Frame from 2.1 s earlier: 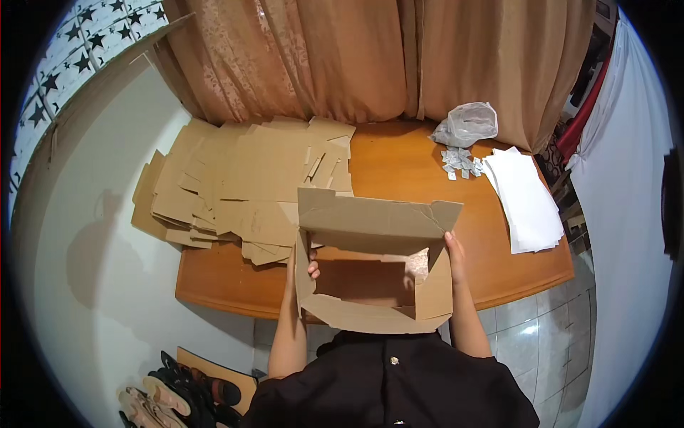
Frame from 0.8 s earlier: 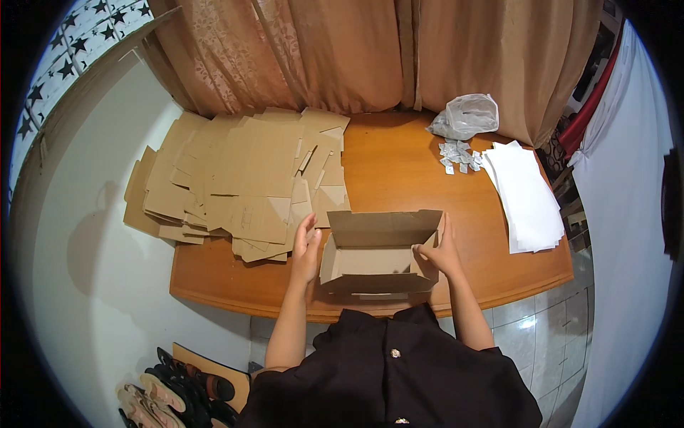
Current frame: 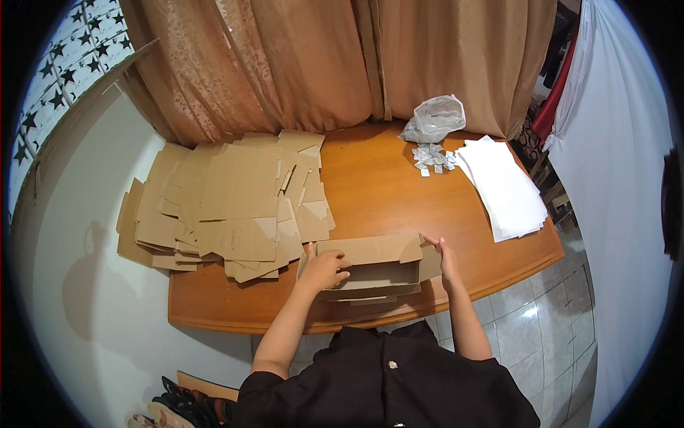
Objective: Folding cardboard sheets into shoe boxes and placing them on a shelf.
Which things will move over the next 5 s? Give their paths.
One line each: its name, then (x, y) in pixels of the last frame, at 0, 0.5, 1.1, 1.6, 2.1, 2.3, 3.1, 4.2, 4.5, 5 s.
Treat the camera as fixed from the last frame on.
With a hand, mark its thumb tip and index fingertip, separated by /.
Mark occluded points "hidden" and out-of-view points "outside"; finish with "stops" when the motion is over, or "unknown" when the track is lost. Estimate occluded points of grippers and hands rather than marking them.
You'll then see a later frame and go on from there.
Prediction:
brown cardboard shoe box: (371, 269) (348, 263) (334, 260) (329, 261) (327, 258) (328, 264) (246, 201) (354, 225) (374, 227) (392, 228)
left hand: (347, 276)/(348, 270) (335, 271)/(331, 263) (294, 260)/(291, 243) (332, 286)/(309, 247) (322, 295)/(304, 257) (328, 290)/(303, 260) (339, 263)/(334, 233) (338, 281)/(333, 270) (358, 289)/(356, 284) (387, 281)/(364, 264)
right hand: (444, 239)/(428, 239) (404, 252)/(399, 247) (397, 271)/(406, 249) (393, 303)/(407, 253) (395, 291)/(411, 260) (394, 291)/(410, 261) (399, 248)/(409, 229) (385, 298)/(388, 287) (408, 292)/(413, 282) (389, 278)/(406, 273)

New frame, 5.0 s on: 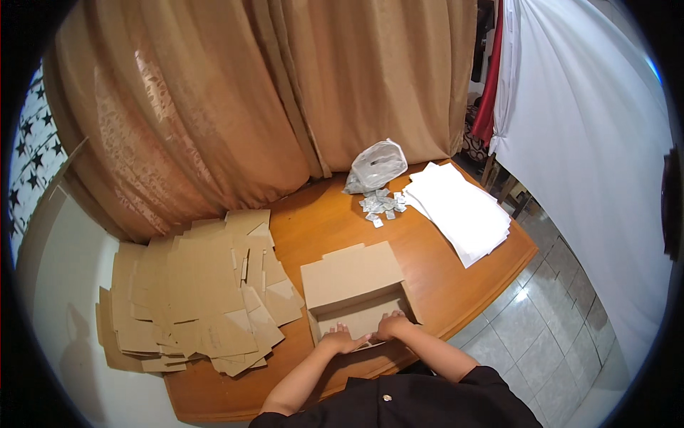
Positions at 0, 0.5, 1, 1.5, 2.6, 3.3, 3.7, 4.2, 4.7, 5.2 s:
brown cardboard shoe box: (358, 300) (381, 275) (422, 247) (424, 281) (424, 281) (388, 271) (383, 266) (375, 272) (376, 278) (378, 285)
white paper sheet: (461, 212) (461, 212) (461, 208) (475, 255) (366, 276) (375, 290) (371, 289) stops
small silica gel packet: (377, 223) (377, 223) (377, 223) (377, 223) (377, 223) (377, 223) (377, 223) (376, 225) (406, 226) (422, 278)
left hand: (370, 338)/(342, 326) (373, 306)/(366, 310) (412, 277)/(404, 275) (446, 267)/(455, 256) (326, 257)/(322, 262) (377, 302)/(377, 287) (391, 308)/(396, 295) (401, 331)/(390, 318) (386, 334)/(383, 334) (385, 340)/(385, 339)
right hand: (370, 334)/(385, 324) (444, 260)/(446, 252) (461, 261)/(462, 260) (488, 260)/(495, 245) (422, 300)/(425, 307) (434, 279)/(438, 275) (398, 239)/(398, 232) (377, 236)/(380, 230) (412, 234)/(413, 232) (431, 276)/(431, 276)

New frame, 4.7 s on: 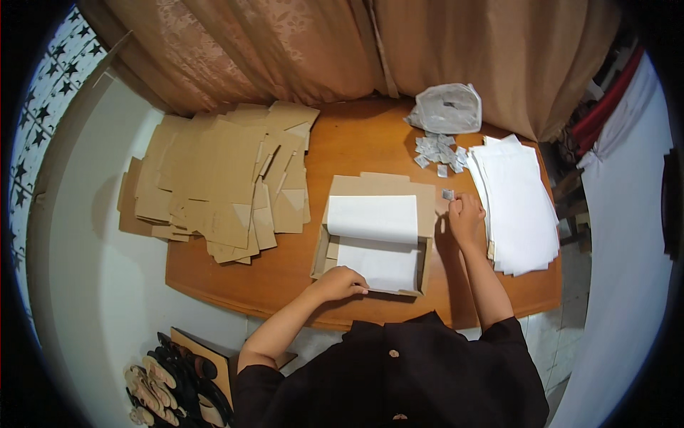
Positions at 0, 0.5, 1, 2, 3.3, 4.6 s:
brown cardboard shoe box: (374, 241) (374, 247) (363, 279) (370, 248) stops
white paper sheet: (373, 241) (373, 241) (373, 242) (372, 244) (374, 249) (373, 269)
small silica gel packet: (448, 195) (422, 268) (413, 253) (397, 226) hidden (395, 251)
left hand: (366, 293)/(365, 290) (363, 297)/(363, 297) (361, 307)/(362, 304) (347, 288)/(334, 276) (350, 284)/(347, 280) (350, 278)/(356, 263)
right hand: (453, 203)/(456, 201) (439, 266)/(439, 266) (382, 292)/(381, 279) (393, 254)/(400, 231) (383, 297)/(384, 287) (404, 260)/(399, 255)

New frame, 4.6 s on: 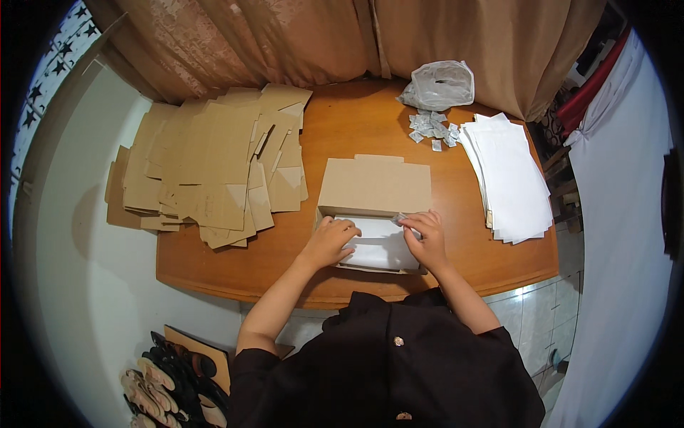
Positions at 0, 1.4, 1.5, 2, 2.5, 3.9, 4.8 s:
brown cardboard shoe box: (374, 217) (371, 236) (372, 241) (364, 241) (368, 238) (358, 228) (306, 320)
small silica gel packet: (400, 219) (377, 241) (377, 241) hidden hidden hidden hidden
left hand: (353, 254)/(358, 237) (351, 265)/(345, 247) (350, 266)/(333, 246) (337, 253)/(306, 218) (344, 264)/(320, 243) (351, 264)/(352, 249) (335, 357)/(290, 339)
right hand: (408, 229)/(403, 224) (421, 219)/(445, 197) (415, 233)/(443, 208) (399, 257)/(438, 229) (397, 271)/(426, 247) (409, 212)/(418, 204) (370, 351)/(361, 312)

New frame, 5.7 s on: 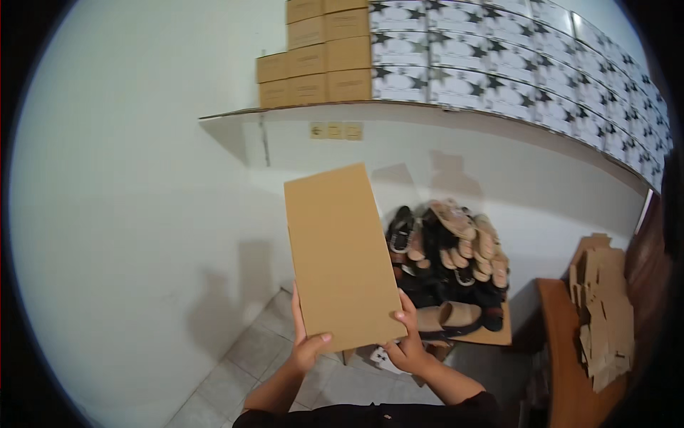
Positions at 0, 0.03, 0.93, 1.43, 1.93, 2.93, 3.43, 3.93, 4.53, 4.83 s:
brown cardboard shoe box: (342, 257) (328, 249) (235, 99) (240, 72) (262, 66) (267, 53) hidden hidden hidden hidden
left hand: (333, 338)/(304, 286) (317, 326)/(288, 274) (224, 136)/(211, 106) (233, 72)/(230, 60) (249, 55)/(244, 44) (279, 210)/(283, 213) (410, 323)/(419, 321) (495, 380)/(500, 379) (575, 363)/(582, 353) (582, 361)/(593, 344)
right hand: (380, 342)/(395, 314) (366, 330)/(378, 302) (256, 118)/(257, 92) (255, 73)/(254, 45) (265, 62)/(271, 49) (376, 222)/(380, 209) (460, 375)/(469, 374) (502, 399)/(510, 398) (552, 402)/(558, 403) (570, 391)/(575, 390)

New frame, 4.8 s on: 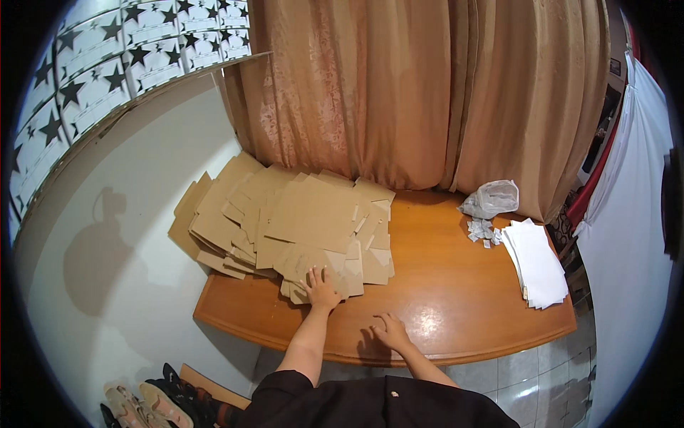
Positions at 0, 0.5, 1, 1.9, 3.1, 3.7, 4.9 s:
brown cardboard shoe box: (312, 230) (323, 231) (354, 253) (421, 289) (402, 311) (413, 309) (413, 304)
left hand: (336, 291)/(323, 268) (301, 269)/(300, 264) (305, 256)/(311, 251) (362, 256)/(376, 268) (346, 267)/(359, 278) (364, 286)/(363, 286) (360, 316)/(366, 280)
right hand: (374, 328)/(377, 317) (396, 292)/(399, 281) (390, 315)/(405, 275) (458, 281)/(455, 277) (453, 303)/(443, 311) (467, 309)/(461, 306) (457, 331)/(468, 304)

